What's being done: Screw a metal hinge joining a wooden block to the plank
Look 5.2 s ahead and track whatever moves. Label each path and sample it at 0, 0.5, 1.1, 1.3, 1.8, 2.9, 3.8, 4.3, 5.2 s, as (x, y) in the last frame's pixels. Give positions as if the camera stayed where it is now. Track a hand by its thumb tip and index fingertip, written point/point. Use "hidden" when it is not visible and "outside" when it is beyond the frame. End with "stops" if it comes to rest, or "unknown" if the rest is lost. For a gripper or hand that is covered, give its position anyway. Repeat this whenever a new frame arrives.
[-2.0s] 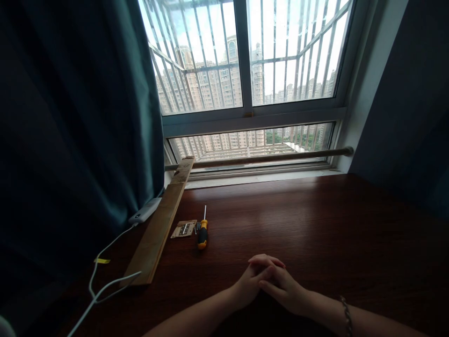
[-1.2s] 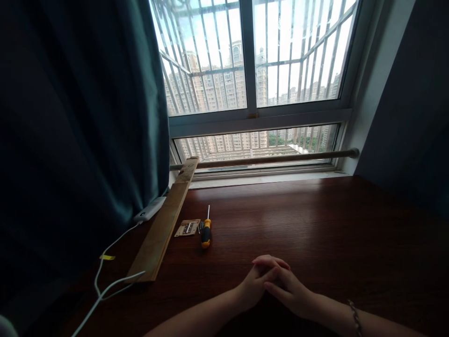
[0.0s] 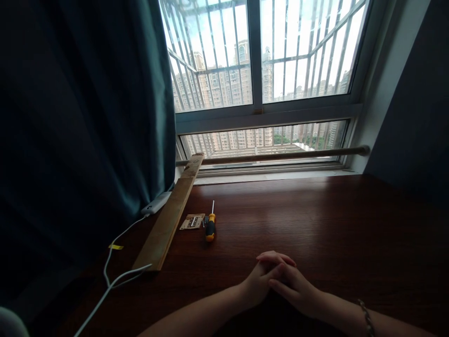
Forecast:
yellow and black screwdriver: (211, 224) (211, 224) (212, 218) (212, 217) (253, 232) (295, 224) (315, 220) stops
left hand: (283, 266)/(294, 265) (288, 272)/(292, 251) (218, 222)/(209, 223) (218, 226)/(211, 226) (252, 229)/(250, 240) (287, 299)/(287, 291) (288, 306)/(289, 294) stops
right hand: (271, 282)/(261, 261) (273, 288)/(267, 252) (273, 269)/(268, 256) (273, 270)/(267, 258) (275, 261)/(269, 256) (296, 230)/(294, 223) (319, 229)/(320, 224) (320, 229)/(320, 224) (314, 229)/(316, 216)

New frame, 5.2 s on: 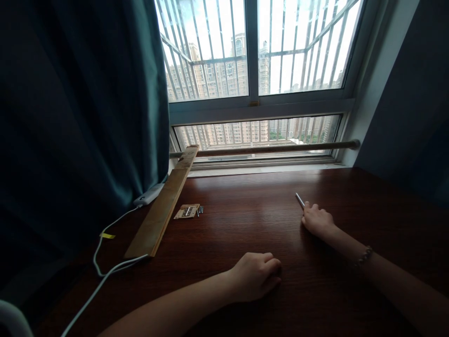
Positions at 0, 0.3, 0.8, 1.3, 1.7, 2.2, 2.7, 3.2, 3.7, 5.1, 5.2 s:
yellow and black screwdriver: (305, 207) (313, 219) stops
bunch of metal screws: (201, 210) (201, 210) hidden hidden hidden (218, 211) (240, 220) (243, 224) (243, 225) (253, 228) (250, 226)
left hand: (278, 283)/(279, 273) (275, 271)/(276, 266) (208, 207)/(203, 208) (205, 208)/(200, 210) (207, 209)/(206, 211) (218, 211)/(219, 212) (239, 223)/(241, 223) (243, 227)/(245, 226) (244, 229)/(245, 224) (252, 231)/(252, 222) (252, 231)/(252, 222)
right hand: (305, 216)/(307, 204) (291, 218)/(289, 205) (241, 232)/(237, 224) (241, 235)/(236, 229) (241, 235)/(237, 229) (241, 235)/(236, 229) (247, 224)/(243, 224) stops

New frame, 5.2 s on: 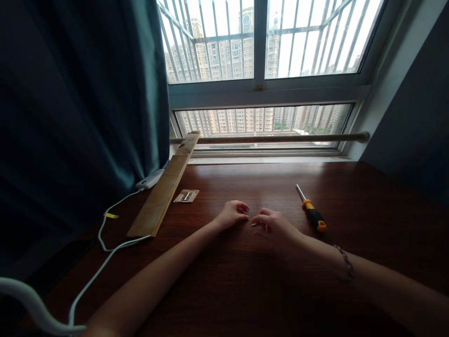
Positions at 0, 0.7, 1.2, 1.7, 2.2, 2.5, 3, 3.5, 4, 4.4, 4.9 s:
long wooden plank: (168, 183) (168, 183) (168, 183) (168, 183) (168, 183) (168, 183) (169, 178) (176, 174) (218, 170) (244, 185) (266, 196)
bunch of metal screws: (248, 213) (250, 212) (268, 212) (297, 211) stops
left hand: (250, 218)/(249, 210) (253, 218)/(253, 211) (271, 217)/(271, 210) (297, 217)/(296, 209) (285, 212)/(285, 209) (234, 202)/(236, 200) (177, 188)/(155, 181) (182, 188)/(162, 185) (216, 194)/(204, 182) (228, 200)/(230, 195) (235, 212)/(247, 204)
right hand: (257, 233)/(252, 224) (281, 217)/(279, 222) (303, 210)/(299, 214) (306, 203)/(297, 205) (289, 219)/(285, 224) (254, 248)/(250, 249) (255, 247)/(247, 248) (253, 230)/(248, 228) (208, 183)/(218, 175) (249, 193)/(247, 183) (273, 201)/(267, 191)

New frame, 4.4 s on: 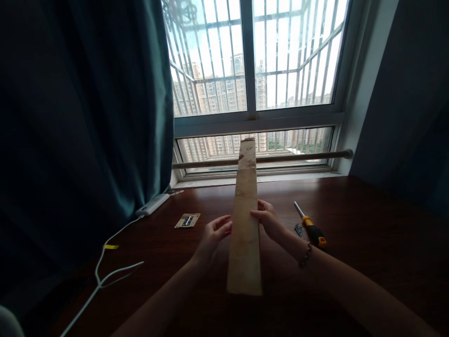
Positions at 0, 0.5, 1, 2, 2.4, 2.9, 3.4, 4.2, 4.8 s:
long wooden plank: (246, 206) (267, 215) (266, 217) (269, 214) (267, 206) stops
small wooden block: (187, 221) (187, 221) (187, 221) (187, 221) (183, 221) (192, 220) (227, 221) (241, 214) (235, 214)
metal hinge: (188, 221) (188, 221) (188, 221) (188, 221) (190, 220) (193, 219) (225, 220) (240, 213) (240, 214)
left hand: (232, 222)/(233, 216) (239, 233)/(250, 225) (240, 233)/(251, 225) (244, 231)/(249, 223) (206, 216)/(199, 209) (199, 219)/(189, 221) (230, 221)/(224, 223) (238, 216)/(242, 217) (239, 220)/(239, 218)
right hand: (251, 213)/(249, 204) (274, 219)/(267, 210) (273, 219)/(265, 210) (277, 209)/(274, 203) (265, 227)/(256, 221) (257, 246)/(245, 242) (239, 223)/(236, 223) (248, 207)/(247, 207) (240, 218)/(241, 216)

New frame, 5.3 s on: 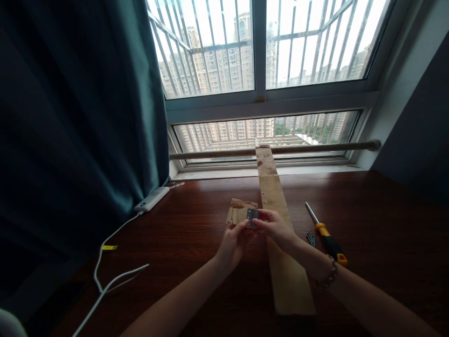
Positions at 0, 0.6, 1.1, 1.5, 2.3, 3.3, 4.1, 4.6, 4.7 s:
small wooden block: (241, 213) (249, 196) (249, 195) (249, 195) (251, 197) (249, 197) (246, 197) stops
metal hinge: (253, 217) (261, 195) (260, 195) (260, 195) (264, 197) (263, 198) (258, 195) stops
left hand: (249, 221)/(250, 216) (259, 201)/(257, 201) stops
right hand: (252, 220)/(249, 217) (258, 213)/(256, 201) (262, 212)/(259, 200) (262, 211)/(260, 199) (312, 223)/(311, 225) (302, 214)/(301, 217) (264, 191)/(262, 195) (262, 194)/(260, 197) (262, 194)/(260, 198)

